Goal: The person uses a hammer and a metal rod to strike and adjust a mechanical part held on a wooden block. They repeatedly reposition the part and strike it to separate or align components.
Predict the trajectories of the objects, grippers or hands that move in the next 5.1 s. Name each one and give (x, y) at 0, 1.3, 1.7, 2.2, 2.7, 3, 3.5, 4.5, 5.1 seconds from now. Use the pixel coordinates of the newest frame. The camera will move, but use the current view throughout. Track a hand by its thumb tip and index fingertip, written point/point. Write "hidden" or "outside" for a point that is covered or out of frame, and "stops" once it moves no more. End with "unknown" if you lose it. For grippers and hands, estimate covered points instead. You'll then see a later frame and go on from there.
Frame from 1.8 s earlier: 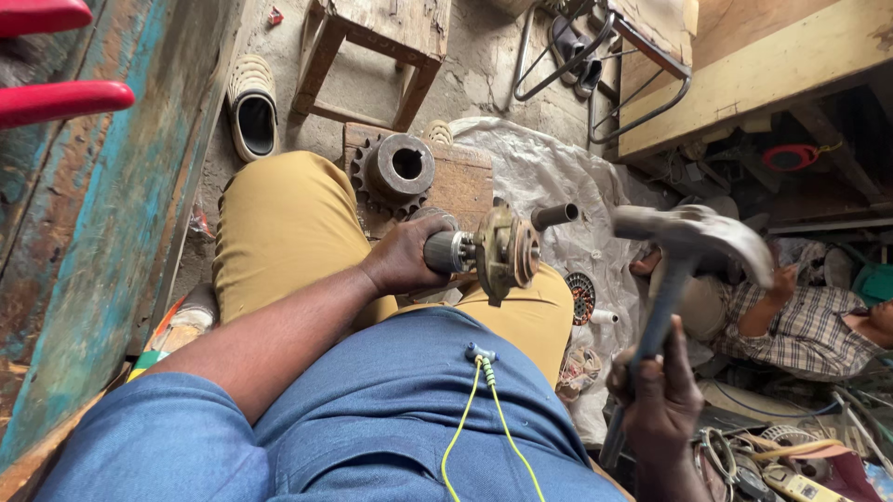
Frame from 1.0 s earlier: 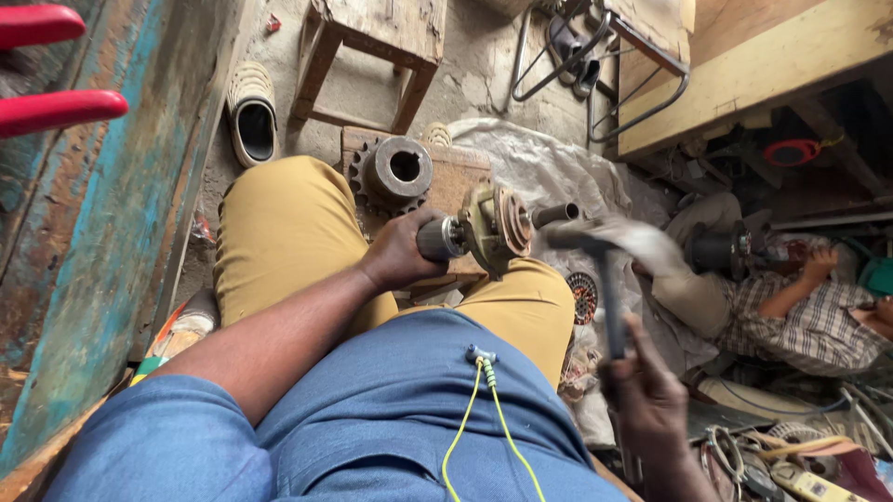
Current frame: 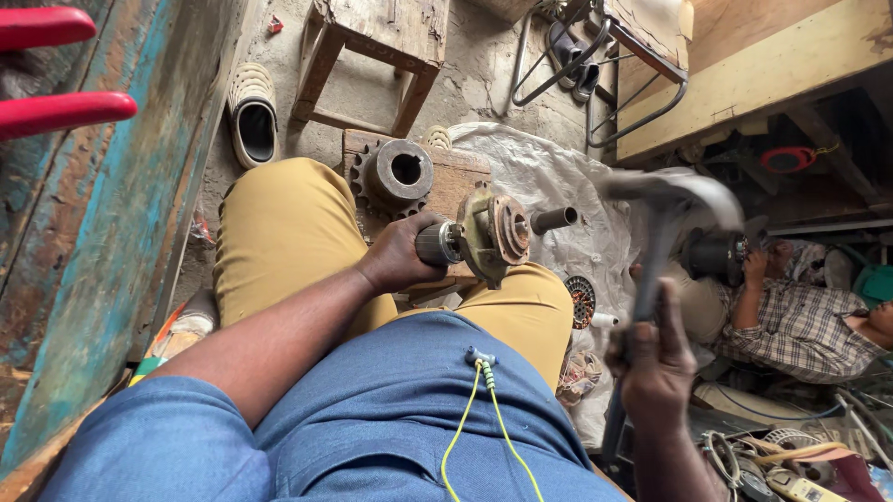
claw hammer with metal handle: (647, 279) (587, 295) (580, 300) (568, 303) (601, 296) (597, 288) (616, 302) (578, 307) (546, 316)
motor rotor with shaft and end housing: (465, 240) (469, 247) (461, 251) (458, 255) (463, 224) (456, 216) (463, 229) stops
left hand: (445, 270)/(448, 232) (448, 276)/(451, 236) (447, 277)/(449, 234) (443, 280)/(446, 238) (442, 257)/(428, 222) (440, 254)/(422, 217) (446, 259)/(440, 223) stops
right hand: (639, 333)/(664, 287) (594, 338)/(607, 295) (587, 344)/(595, 300) (576, 351)/(584, 302) (604, 343)/(613, 300) (601, 335)/(606, 293) (615, 352)/(628, 307) (577, 354)/(590, 306) (547, 349)/(554, 313)

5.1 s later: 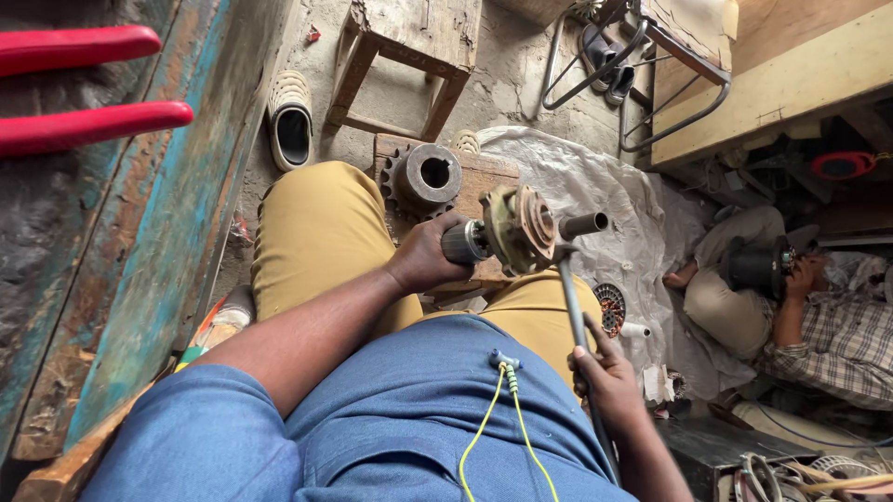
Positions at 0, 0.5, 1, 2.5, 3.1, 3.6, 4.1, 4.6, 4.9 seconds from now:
claw hammer with metal handle: (576, 321) (579, 323) (602, 330) (629, 322) (604, 312) (596, 311) (585, 316) (581, 311) (581, 306)
motor rotor with shaft and end housing: (488, 237) (469, 222) (431, 210) (452, 161) (459, 166) (453, 156) (449, 150) (451, 150) (456, 153)
left hand: (472, 270)/(470, 231) (465, 266)/(459, 226) (442, 240)/(430, 236) (481, 180)/(446, 149) (496, 183)/(461, 146) (498, 168)/(466, 127) (469, 185)/(450, 118) (464, 174)/(456, 117) (469, 179)/(465, 122)
right hand: (577, 354)/(585, 317) (547, 358)/(555, 322) (540, 358)/(545, 320) (523, 362)/(527, 324) (519, 363)/(525, 326) (524, 358)/(529, 322) stops

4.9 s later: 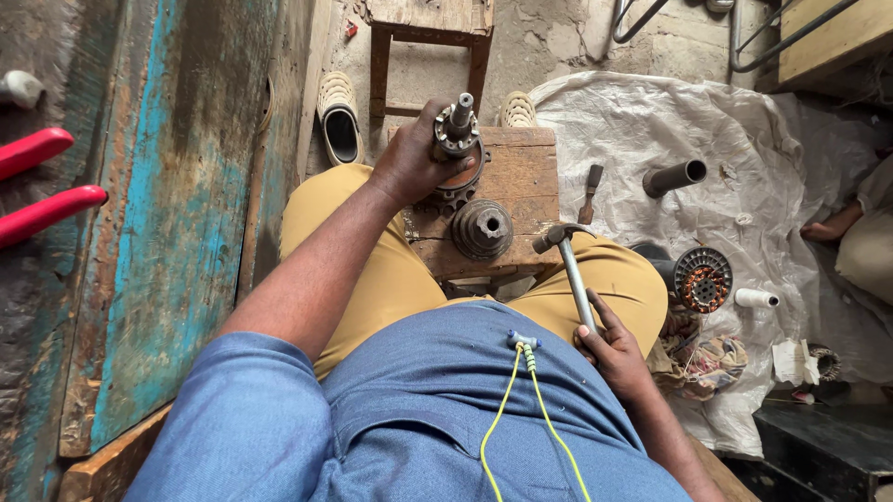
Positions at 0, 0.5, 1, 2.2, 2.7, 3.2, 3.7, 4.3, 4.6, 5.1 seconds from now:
claw hammer with metal handle: (578, 289) (581, 288) (578, 269) (520, 243) (520, 243) (520, 243) (520, 243) (520, 243) (520, 243) (571, 231)
motor rotor with shaft and end housing: (455, 141) (457, 141) (460, 138) (463, 132) (472, 134) (472, 146) (468, 153) (465, 169) stops
stepped metal cone pulley: (483, 230) (483, 230) (483, 230) (478, 227) (502, 172) (465, 99) (466, 111) (474, 105) (485, 103) (485, 108)
left hand: (474, 164)/(456, 106) (474, 163)/(458, 108) (476, 160)/(455, 110) (481, 162)/(455, 97) (482, 189)/(442, 92) (478, 200)/(440, 109) (478, 203)/(441, 113) (511, 174)/(450, 35) (517, 159)/(493, 53) (511, 160)/(492, 63)
right hand: (581, 331)/(588, 292) (583, 332)/(590, 293) (578, 308)/(593, 264) (488, 249)/(499, 197) (537, 213)/(576, 124) (494, 120)/(516, 30) (489, 136)/(510, 51) (487, 143)/(512, 45) (557, 199)/(573, 157) (595, 257)/(596, 246)

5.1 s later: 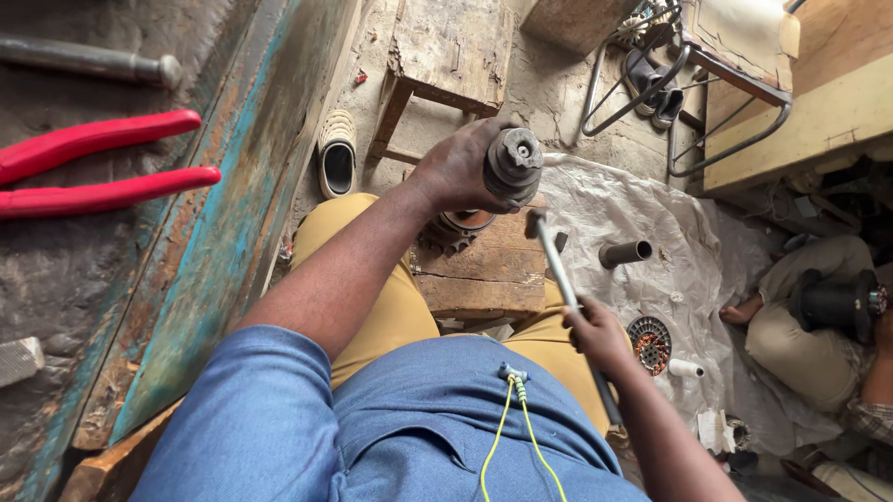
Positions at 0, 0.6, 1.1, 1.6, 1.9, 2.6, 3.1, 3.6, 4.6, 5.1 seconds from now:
claw hammer with metal handle: (564, 283) (605, 221) (595, 211) (645, 234) (676, 208) (791, 241) (670, 221) (652, 241) (545, 280) (527, 284)
stepped metal cone pulley: (512, 163) (513, 166) (512, 165) (517, 163) (516, 160) (516, 162) (502, 156) (506, 156) (500, 147) (500, 148)
left hand: (516, 211)/(514, 124) (518, 214)/(518, 128) (518, 212)/(517, 131) (516, 212)/(517, 122) (520, 207)/(520, 125) (522, 208)/(521, 129) (511, 206)/(507, 115) (514, 208)/(510, 116) (514, 198)/(500, 120) (515, 198)/(497, 113)
right hand: (563, 310)/(563, 300) (628, 295)/(636, 237) (620, 284)/(624, 229) (643, 320)/(656, 271) (687, 323)/(714, 257) (732, 334)/(791, 280) (682, 322)/(700, 267) (655, 335)/(681, 284) (540, 327)/(559, 291) (530, 331)/(540, 296)

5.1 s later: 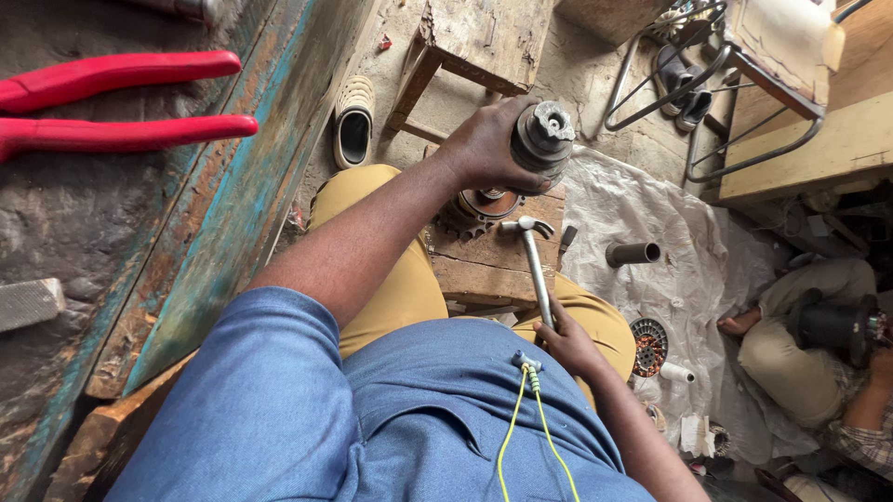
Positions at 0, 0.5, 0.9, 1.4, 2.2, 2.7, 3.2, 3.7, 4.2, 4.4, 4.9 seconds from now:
claw hammer with metal handle: (539, 280) (543, 304) stops
motor rotor with shaft and end housing: (491, 197) (496, 210) (492, 194) (508, 176) (510, 164) (508, 167) (551, 212) (521, 235) (525, 245) stops
stepped metal cone pulley: (541, 138) (550, 153) (540, 161) (594, 142) (484, 262) (486, 270) stops
left hand: (547, 192)/(539, 101) (558, 200)/(549, 111) (506, 187)/(460, 112) (502, 227)/(497, 155) (500, 224)/(494, 149) (503, 227)/(494, 146) (470, 174)/(481, 168) (469, 195)/(491, 208) stops
right hand: (536, 328)/(549, 293) (525, 201)/(610, 114) (528, 173)/(569, 120) (580, 165)/(637, 110) (484, 286)/(501, 237) (498, 180)/(525, 133) (582, 219)/(602, 186) (597, 262)/(577, 238) (592, 284)/(601, 270) (604, 279)/(607, 280) (596, 292)/(606, 274)

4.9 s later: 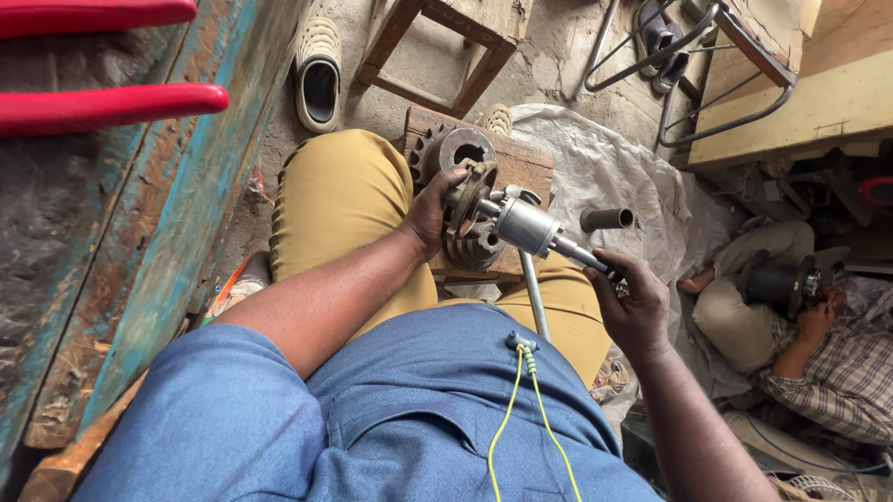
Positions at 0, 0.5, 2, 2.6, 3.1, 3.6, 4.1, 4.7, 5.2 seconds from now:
claw hammer with metal handle: (532, 282) (532, 282) (532, 282) (532, 282) (532, 282) (532, 282) (532, 282) (527, 271) (625, 284)
motor rotor with shaft and end housing: (511, 220) (511, 224) (508, 226) (511, 226) (508, 225) (508, 224) (510, 223) (500, 207) (487, 178)
left hand: (460, 170)/(485, 184) (460, 174)/(482, 191) (455, 173)/(479, 185) (463, 176)/(480, 183) (475, 187)/(473, 170) (467, 176)/(476, 174) (461, 172)/(476, 180) (440, 162)/(473, 172) (421, 150)/(463, 158)
right hand: (588, 271)/(599, 252) (586, 280)/(593, 266) (579, 280)/(589, 260) (569, 271)/(571, 251) (553, 271)/(560, 260) (565, 266)/(567, 257) (574, 271)/(575, 255) (510, 301)/(525, 294) (597, 328)/(595, 317)

